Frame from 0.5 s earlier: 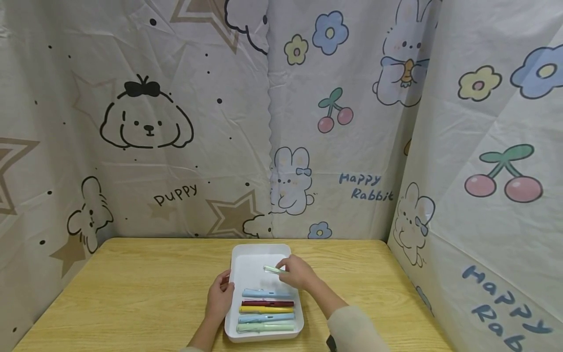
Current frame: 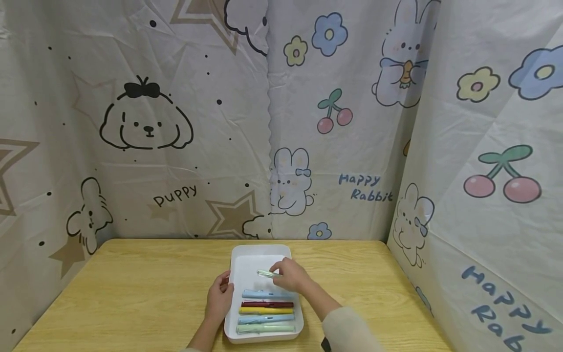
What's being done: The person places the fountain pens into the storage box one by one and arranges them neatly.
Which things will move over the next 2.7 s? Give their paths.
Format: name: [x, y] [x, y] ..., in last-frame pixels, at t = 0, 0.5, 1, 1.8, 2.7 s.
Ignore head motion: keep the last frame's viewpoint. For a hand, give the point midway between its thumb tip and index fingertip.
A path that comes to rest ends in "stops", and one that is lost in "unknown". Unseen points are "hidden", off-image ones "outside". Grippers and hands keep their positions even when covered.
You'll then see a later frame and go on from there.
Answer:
pale green fountain pen: [278, 276] [273, 277] [268, 280] [266, 284] [265, 287]
right hand: [272, 274] [266, 275] [261, 278] [259, 281] [259, 283]

